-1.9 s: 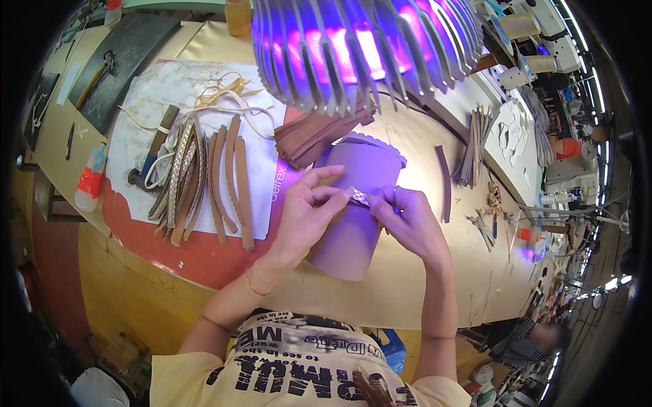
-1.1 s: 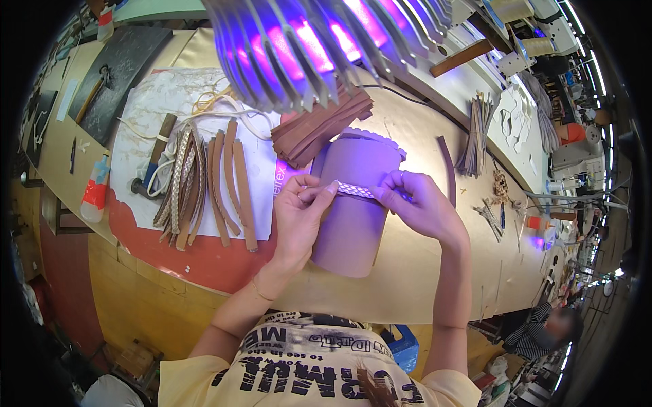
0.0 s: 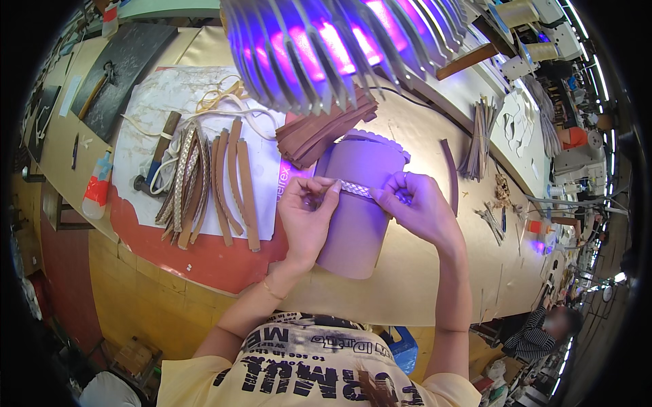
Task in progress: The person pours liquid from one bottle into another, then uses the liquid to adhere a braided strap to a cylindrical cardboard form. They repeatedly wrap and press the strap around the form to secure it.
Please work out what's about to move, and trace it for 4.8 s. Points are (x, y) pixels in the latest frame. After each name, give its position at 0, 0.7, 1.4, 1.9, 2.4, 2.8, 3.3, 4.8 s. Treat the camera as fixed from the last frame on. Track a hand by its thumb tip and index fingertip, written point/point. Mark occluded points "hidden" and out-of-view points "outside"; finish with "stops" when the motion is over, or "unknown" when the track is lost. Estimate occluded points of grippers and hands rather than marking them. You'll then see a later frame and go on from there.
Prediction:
left hand: (332, 185)/(320, 186) (355, 223)/(343, 176) (357, 239)/(372, 200) (363, 242)/(374, 200) (362, 248)/(376, 204) (360, 253)/(373, 207) stops
right hand: (375, 193)/(388, 205) (385, 202)/(388, 211) (387, 199)/(394, 208) (388, 197)/(396, 203) (386, 203)/(389, 211) (383, 205)/(384, 212) (386, 198)/(388, 208) (380, 206)/(379, 215)

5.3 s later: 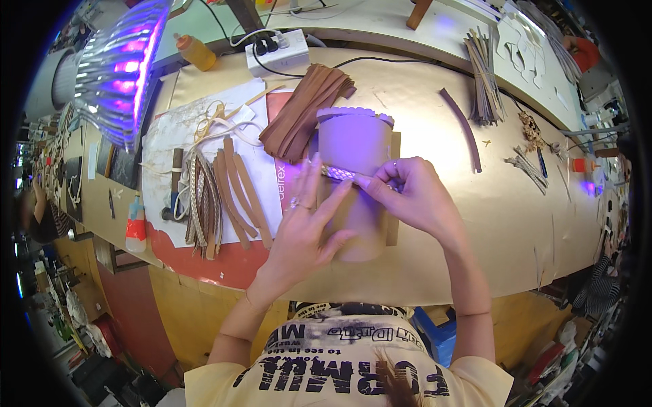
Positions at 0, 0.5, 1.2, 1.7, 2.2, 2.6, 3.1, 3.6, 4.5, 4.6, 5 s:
braided metallic strap with brown leather backing: (344, 175) (368, 184) (361, 185) (345, 180) (358, 189) stops
left hand: (353, 231)/(347, 179) (358, 233)/(347, 178) (354, 233)/(341, 178) (360, 234)/(348, 175) (372, 253)/(373, 192) (377, 260)/(375, 194) (381, 263)/(369, 193) (384, 266)/(370, 191) (385, 273)/(370, 193) stops
right hand: (363, 181)/(376, 192) (388, 194)/(393, 202) (379, 195)/(387, 205) (363, 188)/(382, 208) (384, 192)/(387, 204) (382, 188)/(390, 200) (383, 189)/(392, 200) (389, 186)/(391, 193) (393, 193)/(389, 198) (391, 193)/(388, 197) (385, 193)/(383, 201)

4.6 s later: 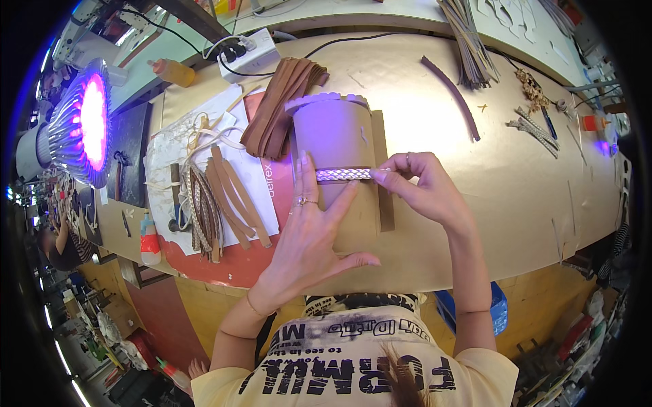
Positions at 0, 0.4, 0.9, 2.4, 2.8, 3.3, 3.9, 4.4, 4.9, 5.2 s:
braided metallic strap with brown leather backing: (342, 175) (341, 175) (340, 175) (331, 175) (335, 156) (308, 142) (327, 170) (327, 176) (340, 174) (334, 180)
left hand: (378, 263)/(352, 180) (375, 263)/(351, 180) (376, 264)/(352, 180) (375, 260)/(347, 169) (285, 188)/(291, 168) (250, 130)/(276, 110) (307, 188)/(263, 153) (339, 233)/(296, 175) (348, 242)/(314, 171) (336, 238)/(299, 165)
right hand: (374, 176)/(375, 181) (369, 176)/(371, 185) (368, 177)/(370, 185) (360, 170)/(372, 171) (371, 168)/(381, 142) (349, 171)/(348, 154) (362, 187)/(376, 137) (317, 239)/(333, 171) (354, 200)/(373, 150) (375, 182)/(375, 165)

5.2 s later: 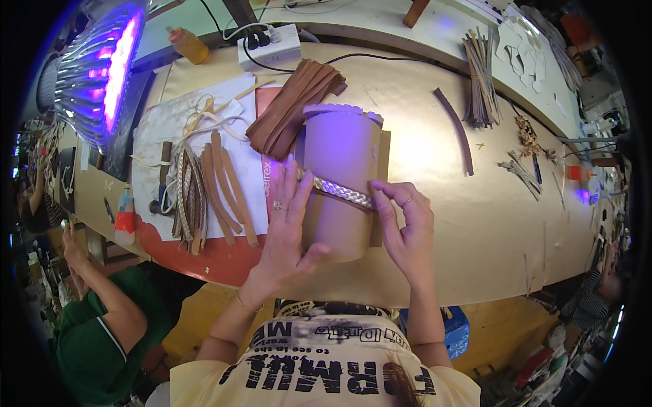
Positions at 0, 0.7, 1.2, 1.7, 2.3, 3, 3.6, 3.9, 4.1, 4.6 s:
braided metallic strap with brown leather backing: (339, 191) (339, 197) (340, 202) (325, 197) (338, 204) (341, 198) (337, 174) (340, 176) (352, 181) (338, 208)
left hand: (336, 248)/(308, 170) (327, 209)/(341, 185) (327, 211)/(334, 189) (334, 240)/(341, 194) (358, 274)/(324, 190) (367, 264)/(303, 180) (319, 209)/(278, 156) (319, 175)/(292, 140) (350, 178)/(319, 128) (309, 218)/(309, 173)
right hand: (377, 199)/(378, 183) (361, 215)/(370, 197) (364, 215)/(366, 201) (362, 226)/(365, 205) (330, 259)/(362, 208) (343, 256)/(379, 206) (360, 214)/(383, 174) (375, 202)/(374, 187) (380, 206)/(379, 205) (380, 236)/(374, 213)

